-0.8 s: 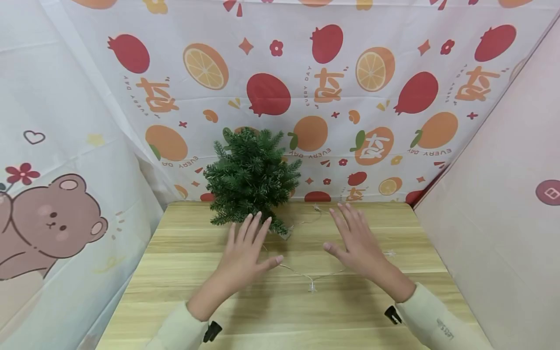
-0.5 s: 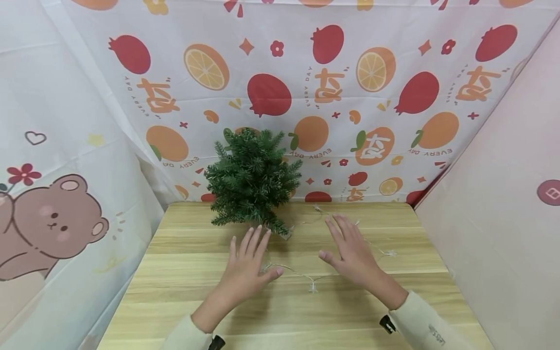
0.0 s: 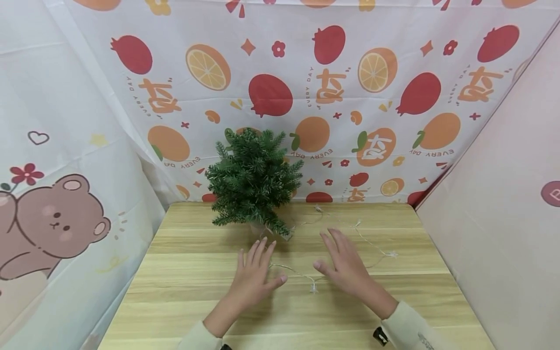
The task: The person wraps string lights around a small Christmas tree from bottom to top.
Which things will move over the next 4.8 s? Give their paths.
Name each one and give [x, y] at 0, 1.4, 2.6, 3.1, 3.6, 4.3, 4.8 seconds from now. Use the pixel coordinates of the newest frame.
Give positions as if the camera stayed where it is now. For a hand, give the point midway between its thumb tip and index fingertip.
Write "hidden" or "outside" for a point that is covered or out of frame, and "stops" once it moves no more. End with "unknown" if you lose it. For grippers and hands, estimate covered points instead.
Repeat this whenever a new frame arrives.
star string lights: [312, 279] [312, 279] [295, 274] [292, 268] [285, 264] stops
left hand: [265, 260] [276, 269] [271, 277] [253, 270] [241, 264] [236, 257] [232, 256]
right hand: [303, 248] [290, 276] [295, 278] [298, 269] [308, 270] [309, 276] [311, 274]

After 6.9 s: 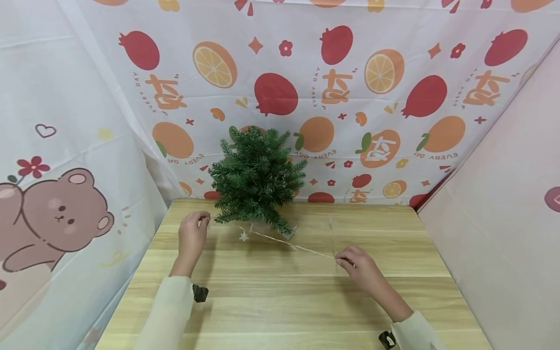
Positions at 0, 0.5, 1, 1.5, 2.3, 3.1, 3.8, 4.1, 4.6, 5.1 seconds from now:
star string lights: [282, 242] [288, 233] [294, 226] [298, 218] [299, 222] [310, 239] [315, 249] [317, 248] [318, 250] [322, 248]
left hand: [193, 217] [197, 211] [204, 213] [210, 215] [222, 231] [285, 243] [297, 250] [295, 249] [293, 250] [289, 250]
right hand: [322, 262] [334, 253] [347, 238] [354, 222] [342, 232] [315, 249] [307, 256] [312, 256] [322, 261] [340, 258]

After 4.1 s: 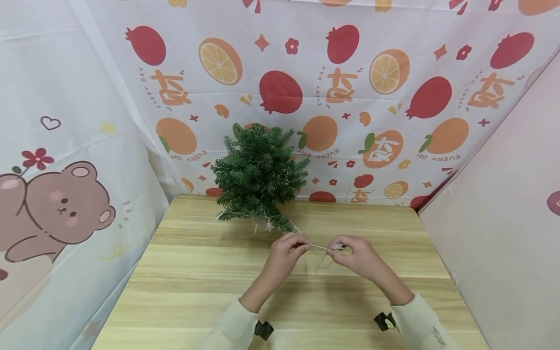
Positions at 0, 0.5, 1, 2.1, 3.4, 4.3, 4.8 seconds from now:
left hand: [297, 247] [295, 248] [290, 248] [288, 250] [281, 246] [272, 242] [274, 236]
right hand: [314, 255] [323, 259] [342, 257] [366, 248] [382, 250] [406, 262] [432, 264]

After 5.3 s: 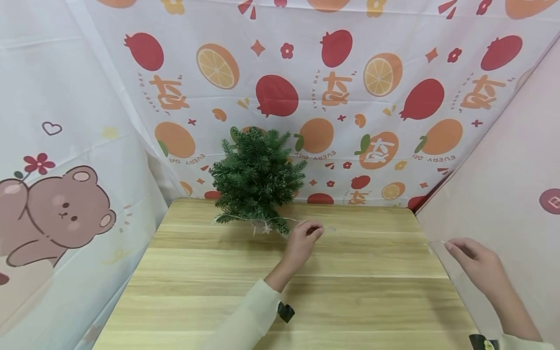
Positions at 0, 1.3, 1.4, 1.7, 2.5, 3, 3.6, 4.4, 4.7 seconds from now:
star string lights: [333, 229] [343, 220] [349, 220] [361, 221] [353, 202] [349, 174] [338, 155] [317, 120] [315, 116]
left hand: [309, 228] [329, 221] [337, 221] [353, 223] [341, 196] [336, 168] [326, 146] [305, 106] [302, 102]
right hand: [434, 245] [394, 232] [385, 230] [369, 224] [342, 226] [347, 219] [339, 208] [323, 196] [314, 193]

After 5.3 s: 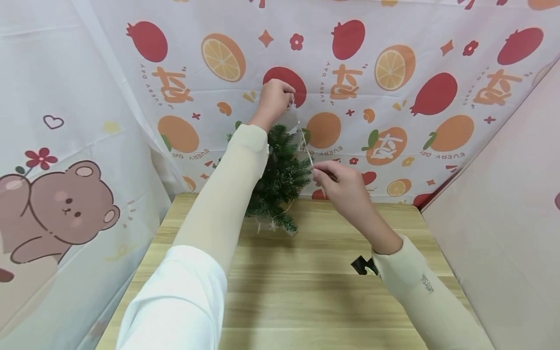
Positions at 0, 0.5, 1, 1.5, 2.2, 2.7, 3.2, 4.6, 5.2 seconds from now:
star string lights: [295, 112] [271, 117] [255, 119] [243, 117] [234, 128] [224, 141] [218, 159] [222, 179] [248, 190]
left hand: [280, 92] [255, 94] [237, 98] [229, 97] [221, 114] [213, 129] [211, 138] [202, 169] [228, 190]
right hand: [296, 173] [261, 167] [244, 161] [220, 149] [202, 160] [191, 178] [189, 196] [234, 198] [249, 200]

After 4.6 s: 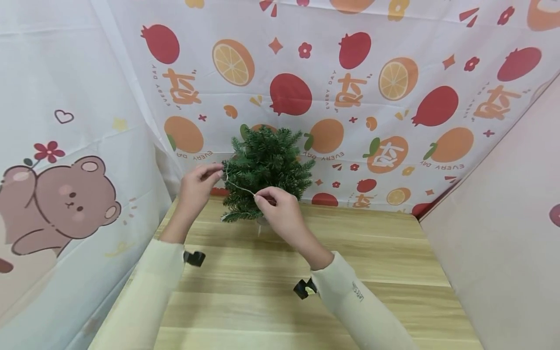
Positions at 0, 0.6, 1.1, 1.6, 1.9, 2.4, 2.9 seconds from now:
star string lights: [227, 179] [252, 191] [258, 192] [260, 190] [261, 186] stops
left hand: [208, 169] [232, 190] [236, 193] [238, 193] [239, 191] [241, 186] [239, 186]
right hand: [239, 198] [253, 200] [267, 198] [274, 193] [281, 181] [282, 159] [279, 160]

